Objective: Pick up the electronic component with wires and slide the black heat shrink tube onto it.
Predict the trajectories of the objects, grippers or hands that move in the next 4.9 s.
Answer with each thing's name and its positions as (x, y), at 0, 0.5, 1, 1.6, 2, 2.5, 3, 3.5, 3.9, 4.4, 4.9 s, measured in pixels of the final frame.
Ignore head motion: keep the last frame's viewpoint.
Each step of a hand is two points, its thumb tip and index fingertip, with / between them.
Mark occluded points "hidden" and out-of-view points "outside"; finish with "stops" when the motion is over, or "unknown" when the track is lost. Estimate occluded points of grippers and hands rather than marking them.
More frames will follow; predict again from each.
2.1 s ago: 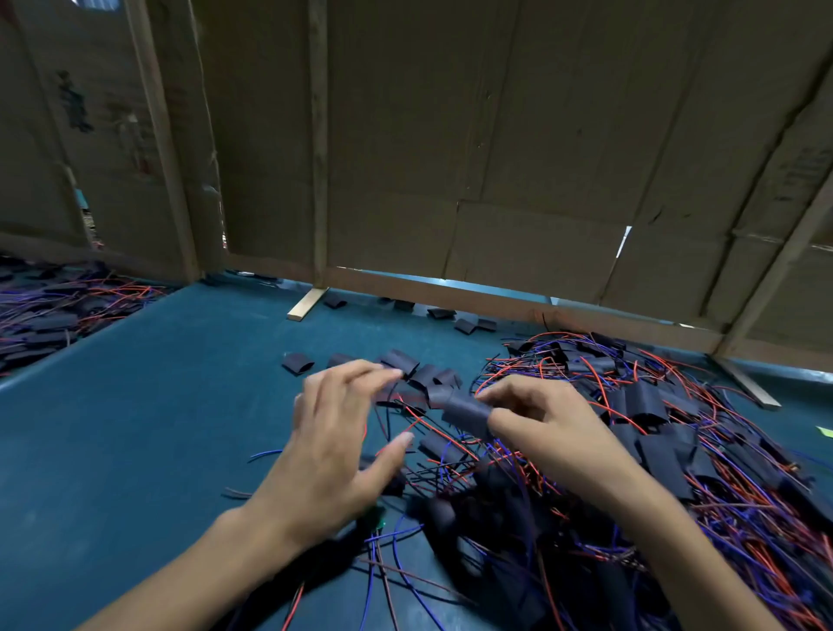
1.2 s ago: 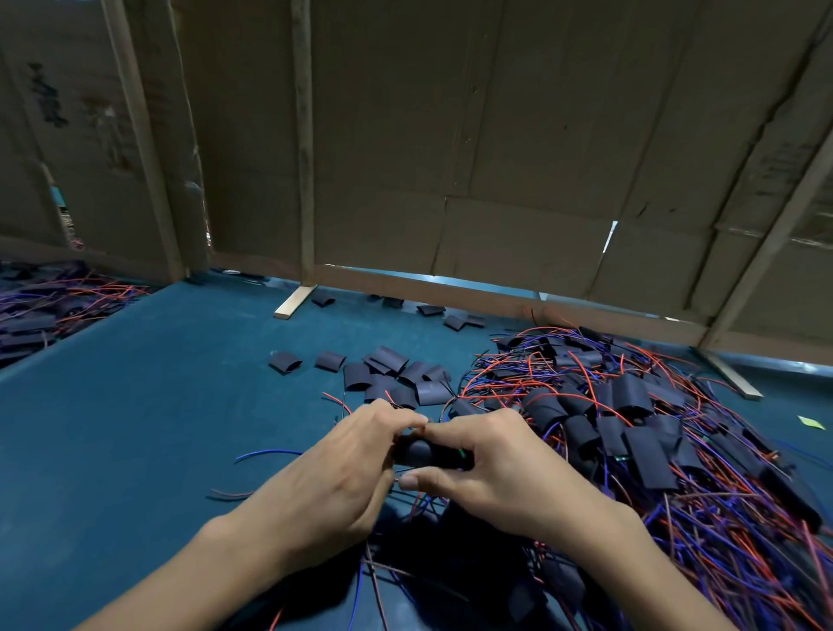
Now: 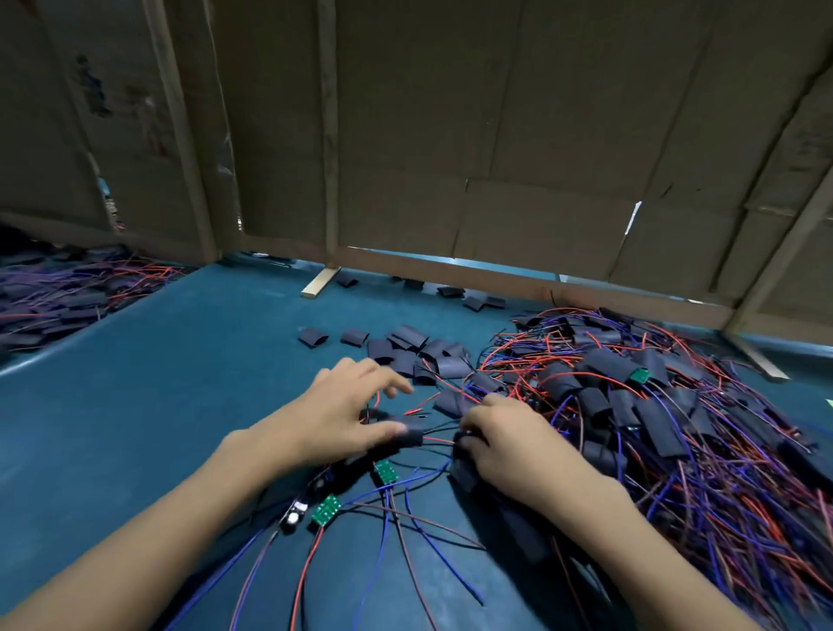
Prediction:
black heat shrink tube on wired board: (405, 435) (403, 424) (429, 426) (497, 341) (633, 320) hidden hidden hidden hidden hidden hidden
small circuit board with wires: hidden hidden hidden (353, 433) (348, 427) (385, 361) (523, 362) (496, 437) hidden hidden hidden
black heat shrink tube: hidden hidden hidden hidden hidden hidden hidden (426, 380) (422, 398) (412, 390) (407, 420)
left hand: (408, 421)/(413, 389) (383, 433)/(396, 398) (398, 420)/(405, 410) (378, 376)/(369, 305) (367, 439)/(357, 404) (387, 371)/(387, 353) (425, 354)/(426, 351) (414, 378)/(405, 369) (417, 405)/(399, 392) (418, 399)/(420, 393) (415, 431)/(421, 413)
right hand: (466, 432)/(468, 431) (396, 438)/(391, 396) (406, 434)/(398, 400) (459, 340)/(462, 314) (631, 326)/(643, 302) (493, 310)/(488, 340) (509, 316)/(481, 338) (471, 399)/(459, 413) (445, 406)/(453, 432) (452, 408)/(447, 418) (473, 395)/(461, 409)

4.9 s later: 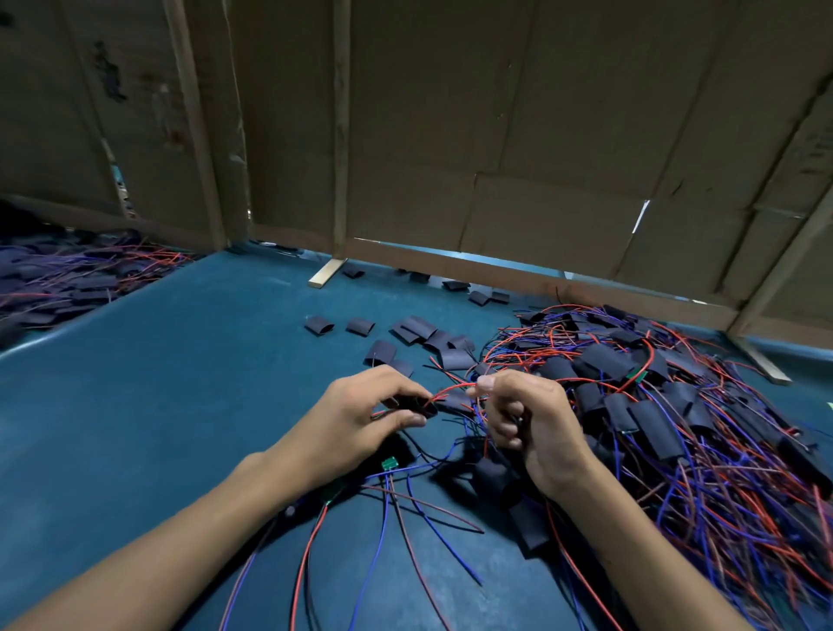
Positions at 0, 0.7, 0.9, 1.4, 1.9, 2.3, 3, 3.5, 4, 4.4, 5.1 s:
small circuit board with wires: hidden (470, 406) (462, 391) (430, 390) (425, 389) (425, 390) hidden hidden hidden hidden hidden
black heat shrink tube: (414, 406) (366, 363) (377, 364) (412, 393) (410, 393) (409, 392) (417, 399) (435, 382) (630, 343) hidden hidden
black heat shrink tube: hidden hidden hidden hidden hidden hidden hidden hidden (378, 351) (382, 352) (313, 345)
left hand: (421, 417)/(427, 400) (384, 367)/(387, 356) (385, 375)/(386, 350) (421, 404)/(423, 369) (419, 402)/(420, 368) (420, 397)/(420, 371) (427, 399)/(425, 376) (424, 392)/(429, 346) (388, 363)/(377, 342) (372, 356)/(375, 327) (319, 358)/(322, 325)
right hand: (479, 383)/(467, 397) (470, 411)/(466, 403) (477, 395)/(473, 392) (448, 392)/(448, 388) (432, 399)/(436, 393) (436, 392)/(432, 389) (425, 402)/(430, 403) (441, 387)/(445, 392) (635, 352)/(642, 354) (582, 316)/(597, 288) (373, 477)/(377, 456)

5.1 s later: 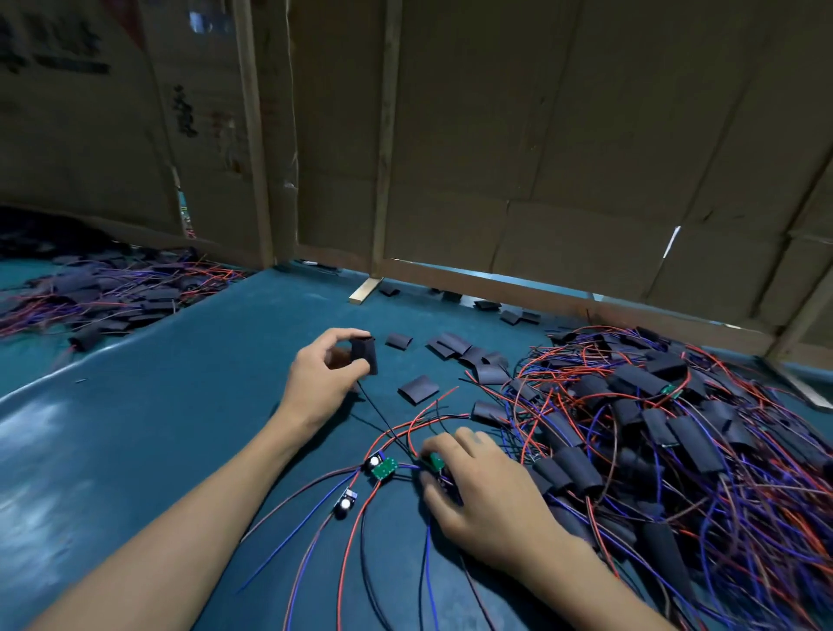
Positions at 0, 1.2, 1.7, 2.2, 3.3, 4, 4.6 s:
small circuit board with wires: (436, 462) (470, 418) (532, 363) (560, 363) (566, 362) stops
black heat shrink tube: (363, 354) (390, 375) (402, 382) (409, 396) (419, 413) (421, 400) (421, 399)
left hand: (368, 366)/(372, 336) (386, 398)/(405, 353) (394, 400)/(413, 358) (406, 414)/(428, 376) (404, 427)/(441, 391) (413, 415)/(436, 373) (413, 414)/(435, 371)
right hand: (420, 477)/(422, 460) (469, 421)/(468, 414) (532, 380)/(550, 371) (559, 374)/(578, 372) (565, 373)/(583, 372) stops

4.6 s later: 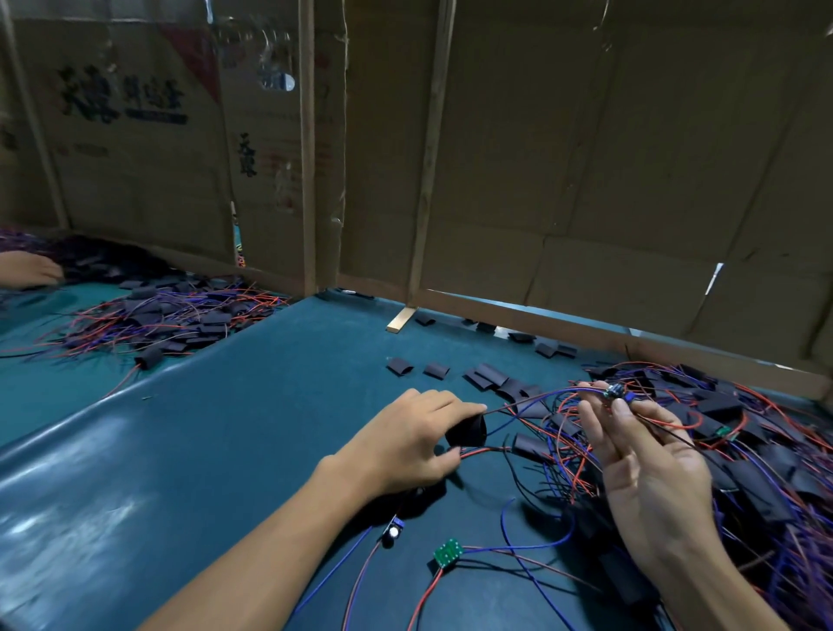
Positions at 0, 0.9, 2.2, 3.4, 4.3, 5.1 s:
small circuit board with wires: (617, 393) (617, 392) (523, 430) hidden hidden hidden
black heat shrink tube: (466, 429) (465, 425) (491, 429) (684, 374) hidden hidden
small circuit board with wires: hidden hidden hidden (411, 470) (461, 386) (631, 429)
left hand: (458, 444)/(480, 402) (459, 442)/(479, 397) (473, 445)/(497, 403) (434, 499)/(438, 458) (454, 382)/(459, 371) (459, 489)/(469, 449)
right hand: (615, 405)/(634, 404) (609, 408)/(631, 407) (541, 452)/(531, 438) (694, 388)/(709, 392) (684, 371)/(682, 428) (624, 406)/(595, 407)

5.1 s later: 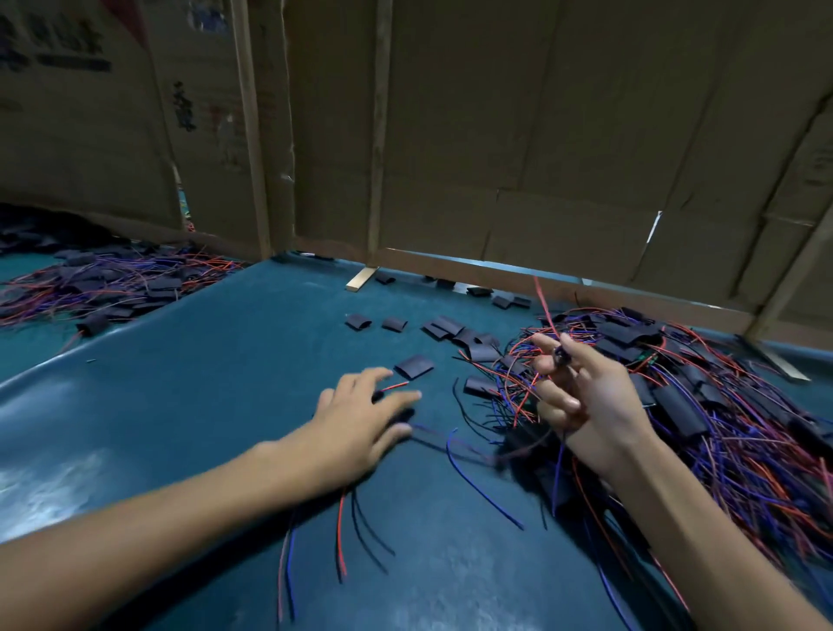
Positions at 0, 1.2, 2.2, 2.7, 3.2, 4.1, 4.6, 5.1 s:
small circuit board with wires: (561, 356) hidden hidden hidden hidden hidden (553, 432) (536, 394)
black heat shrink tube: (482, 388) (482, 388) (477, 409) (470, 397) (469, 388) (468, 386) (481, 405) (461, 374)
left hand: (409, 424)/(419, 389) (453, 375)/(466, 329) (465, 414)/(501, 406) (464, 407)/(472, 385) (457, 400)/(467, 383) (463, 402)/(470, 369) (472, 399)/(477, 391) (448, 380)/(455, 354)
right hand: (556, 336)/(532, 341) (569, 301)/(548, 316) (567, 395)/(566, 403) (568, 397)/(569, 403) (544, 407)/(546, 411) (558, 403)/(565, 423) (518, 424)/(523, 407) (547, 405)/(529, 392)

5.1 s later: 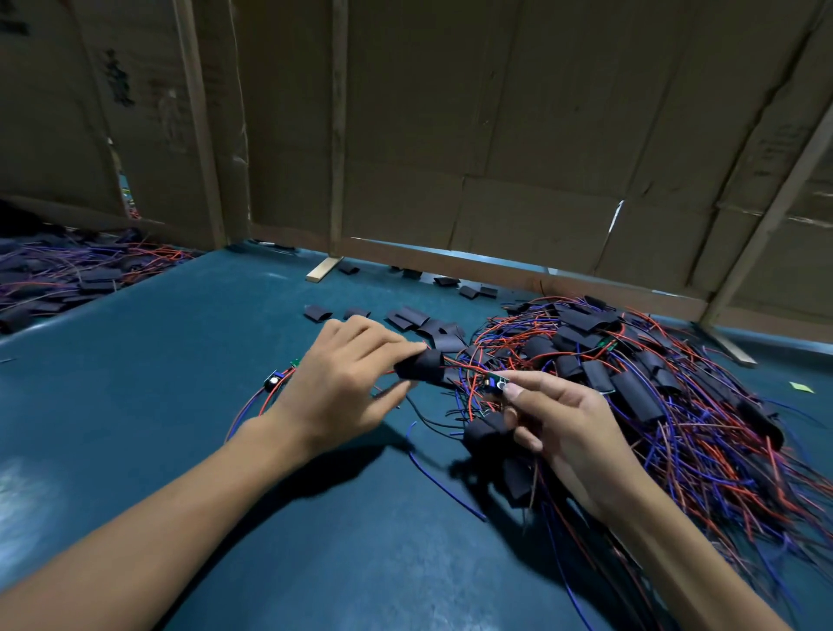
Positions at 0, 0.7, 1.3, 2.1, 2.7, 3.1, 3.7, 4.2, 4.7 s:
black heat shrink tube: (420, 366) (450, 387) (482, 387) hidden hidden hidden hidden hidden hidden
tangled bunch of wired circuit boards: hidden hidden hidden (314, 344) (352, 356) (319, 379) (292, 383) (290, 392) (290, 392)
black heat shrink tube on wired board: hidden hidden hidden hidden hidden hidden (365, 389) (366, 384) (534, 333)
left hand: (407, 372)/(413, 344) (439, 389)/(443, 362) (457, 412)/(463, 359) (402, 401)/(382, 420) (328, 337)/(294, 345) (424, 365)/(384, 314) (334, 329)/(317, 322) (378, 391)/(393, 363) (403, 298)/(408, 289)
right hand: (506, 395)/(489, 382) (496, 394)/(483, 391) (508, 389)/(515, 387) (648, 341)/(654, 299) (372, 392)/(393, 391) (298, 411)/(307, 411) (437, 364)/(445, 351) (454, 330)/(469, 343) (557, 311)/(536, 302)

